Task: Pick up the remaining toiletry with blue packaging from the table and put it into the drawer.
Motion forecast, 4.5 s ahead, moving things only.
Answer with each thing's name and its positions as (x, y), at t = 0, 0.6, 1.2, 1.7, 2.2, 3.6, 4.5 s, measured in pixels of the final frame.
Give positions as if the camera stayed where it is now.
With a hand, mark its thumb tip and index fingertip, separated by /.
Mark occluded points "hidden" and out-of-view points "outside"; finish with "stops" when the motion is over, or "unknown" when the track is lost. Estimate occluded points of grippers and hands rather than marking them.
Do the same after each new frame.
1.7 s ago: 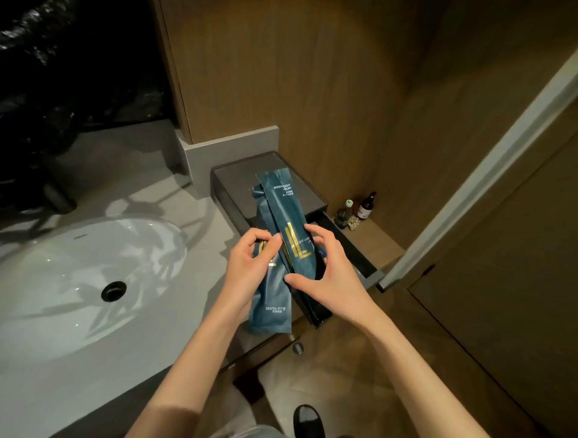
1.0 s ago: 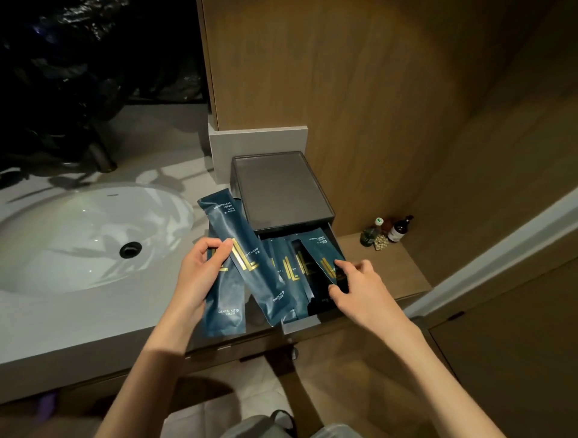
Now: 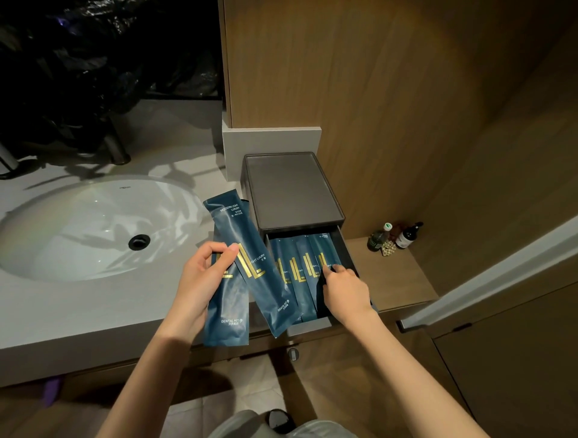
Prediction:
long blue toiletry packet: (326, 262) (325, 261) (325, 248) stops
long blue toiletry packet: (252, 262) (263, 263) (281, 261) (335, 266) (304, 277) (290, 278) (286, 278)
long blue toiletry packet: (229, 289) (242, 289) (260, 285) (241, 270) (259, 298) (247, 284) (333, 290)
left hand: (239, 243)/(237, 252) (252, 246)/(250, 253) (269, 241)/(268, 250) (249, 254)/(254, 247) (275, 284)/(270, 275) (247, 272)/(252, 267) (294, 275)/(270, 250)
right hand: (327, 284)/(326, 264) (321, 287)/(319, 262) (307, 258)/(300, 254) (342, 255)/(338, 261) (309, 263)/(310, 260) (292, 265)/(285, 253) (339, 280)/(343, 284)

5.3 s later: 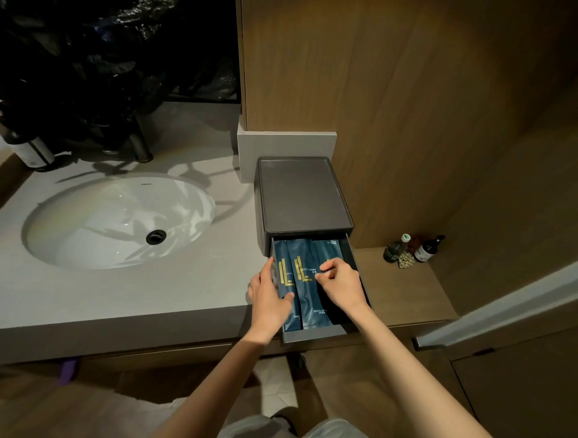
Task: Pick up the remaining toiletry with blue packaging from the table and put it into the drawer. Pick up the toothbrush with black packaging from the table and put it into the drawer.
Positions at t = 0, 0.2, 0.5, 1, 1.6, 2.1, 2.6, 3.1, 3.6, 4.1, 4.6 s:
black toothbrush packet: hidden hidden hidden hidden hidden hidden hidden outside outside outside (35, 214)
left hand: (292, 292)/(271, 257) (292, 294)/(272, 257) (291, 294)/(272, 257) (291, 294)/(273, 258) (293, 292)/(273, 257) (202, 297)/(203, 280) outside outside outside outside outside
right hand: (317, 272)/(322, 267) (305, 302)/(302, 255) (304, 316)/(298, 261) (306, 311)/(301, 256) (302, 310)/(299, 256) (269, 272)/(258, 245) (17, 423)/(12, 390) outside outside outside outside

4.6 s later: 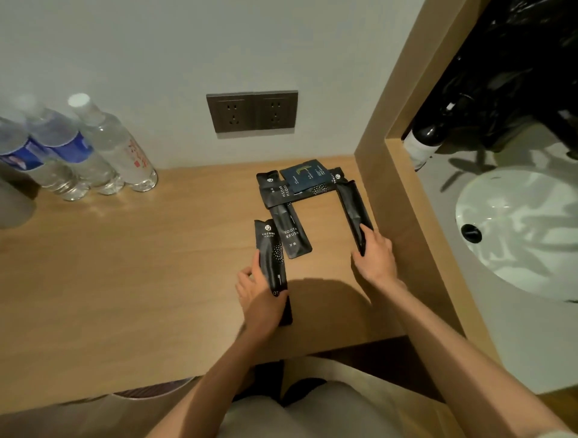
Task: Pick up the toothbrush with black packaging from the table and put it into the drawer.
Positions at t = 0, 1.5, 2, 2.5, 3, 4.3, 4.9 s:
black toothbrush packet: (273, 269) (244, 231) (197, 234) (192, 221) (207, 203) outside outside
black toothbrush packet: (356, 217) (281, 236) (233, 243) (230, 233) (248, 217) outside outside
black toothbrush packet: (284, 215) hidden (282, 216) (276, 224) (300, 229) outside outside
left hand: (285, 292)/(255, 252) (270, 244)/(270, 243) (218, 248)/(219, 248) (214, 233)/(214, 237) (230, 218)/(231, 219) outside outside
right hand: (355, 249)/(364, 224) (290, 267)/(284, 258) (284, 236)/(304, 220) (271, 241)/(281, 233) (307, 238)/(303, 234) outside outside

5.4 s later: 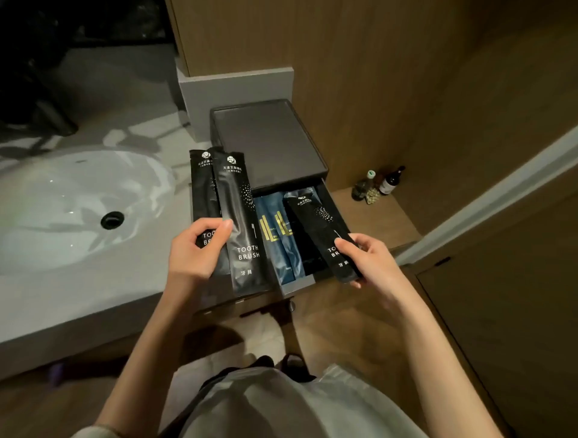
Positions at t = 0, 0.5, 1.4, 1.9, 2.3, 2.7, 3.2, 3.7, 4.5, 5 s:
black toothbrush packet: (206, 210) (205, 239) (192, 243) (204, 237) (206, 235) (211, 234) (247, 213) (215, 216) (240, 233) (239, 233)
black toothbrush packet: (240, 223) (258, 239) (230, 252) (241, 246) (248, 242) (256, 240) (296, 220) (341, 236) (302, 231) (297, 232)
black toothbrush packet: (323, 235) (300, 228) (277, 238) stops
left hand: (230, 222)/(234, 225) (230, 245)/(237, 247) (217, 247)/(226, 254) (228, 243)/(237, 249) (232, 242)/(241, 249) (236, 240)/(247, 247) (272, 225)/(277, 228) (234, 238)/(239, 225) (274, 250)/(263, 242) (272, 251)/(261, 242)
right hand: (335, 238)/(332, 246) (305, 227)/(303, 229) (288, 244)/(278, 220) (289, 238)/(278, 212) (275, 257)/(262, 217) (276, 243)/(261, 215) (293, 207)/(289, 212) (330, 219)/(330, 221) (305, 213)/(303, 213) (306, 216)/(303, 215)

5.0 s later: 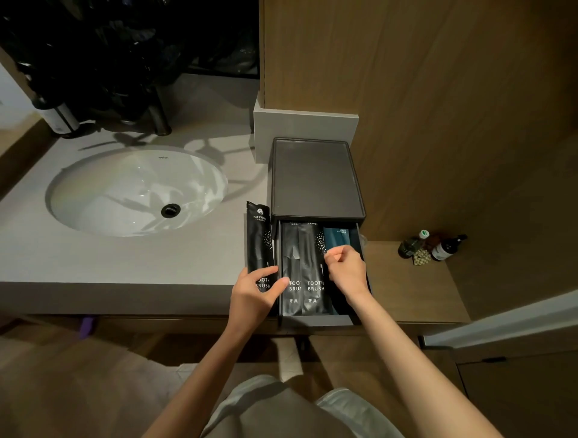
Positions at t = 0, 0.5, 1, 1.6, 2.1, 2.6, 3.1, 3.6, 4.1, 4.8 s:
black toothbrush packet: (260, 253) (260, 253) (261, 252) (262, 245) (264, 245) (263, 243) (260, 236) (293, 235) (353, 271) (339, 279)
left hand: (285, 280)/(278, 268) (286, 280)/(279, 267) (286, 279)/(277, 266) (291, 270)/(272, 252) (290, 269)/(272, 251) (290, 269)/(272, 251) (281, 263)/(271, 245) (292, 252)/(291, 249) (288, 250)/(276, 226) (305, 258)/(278, 224)
right hand: (330, 256)/(327, 254) (309, 279)/(303, 242) (304, 281)/(299, 242) (302, 275)/(299, 240) (302, 275)/(298, 243) (304, 273)/(296, 242) (300, 277)/(298, 243) (314, 228)/(316, 203) (349, 248)/(348, 221) (342, 258)/(338, 235)

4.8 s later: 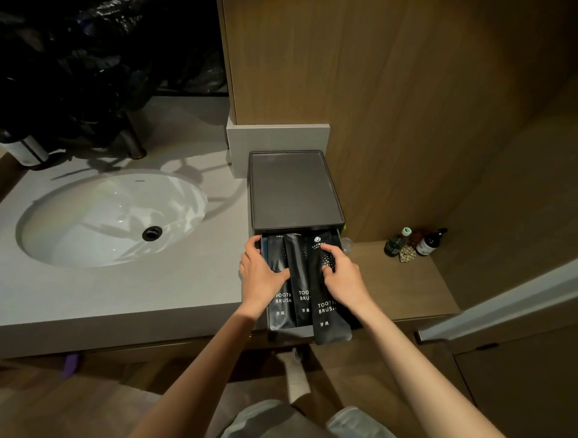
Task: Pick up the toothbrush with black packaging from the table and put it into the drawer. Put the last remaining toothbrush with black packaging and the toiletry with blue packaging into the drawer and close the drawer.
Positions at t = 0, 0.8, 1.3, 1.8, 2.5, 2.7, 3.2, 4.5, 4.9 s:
black toothbrush packet: (325, 286) (321, 280) (319, 276) (319, 276) (315, 276) (316, 276) (313, 282) stops
left hand: (291, 269)/(261, 238) (304, 269)/(302, 249) (295, 281)/(302, 253) (310, 293)/(304, 258) (305, 292)/(302, 258) (304, 291)/(300, 257) (306, 299)/(299, 252) (184, 298)/(184, 272) outside
right hand: (326, 265)/(321, 243) (332, 259)/(322, 238) (308, 298)/(324, 246) (313, 285)/(324, 244) (316, 298)/(308, 262) (314, 298)/(306, 262) (312, 298)/(302, 261) (265, 274)/(251, 243) (67, 387)/(59, 353)

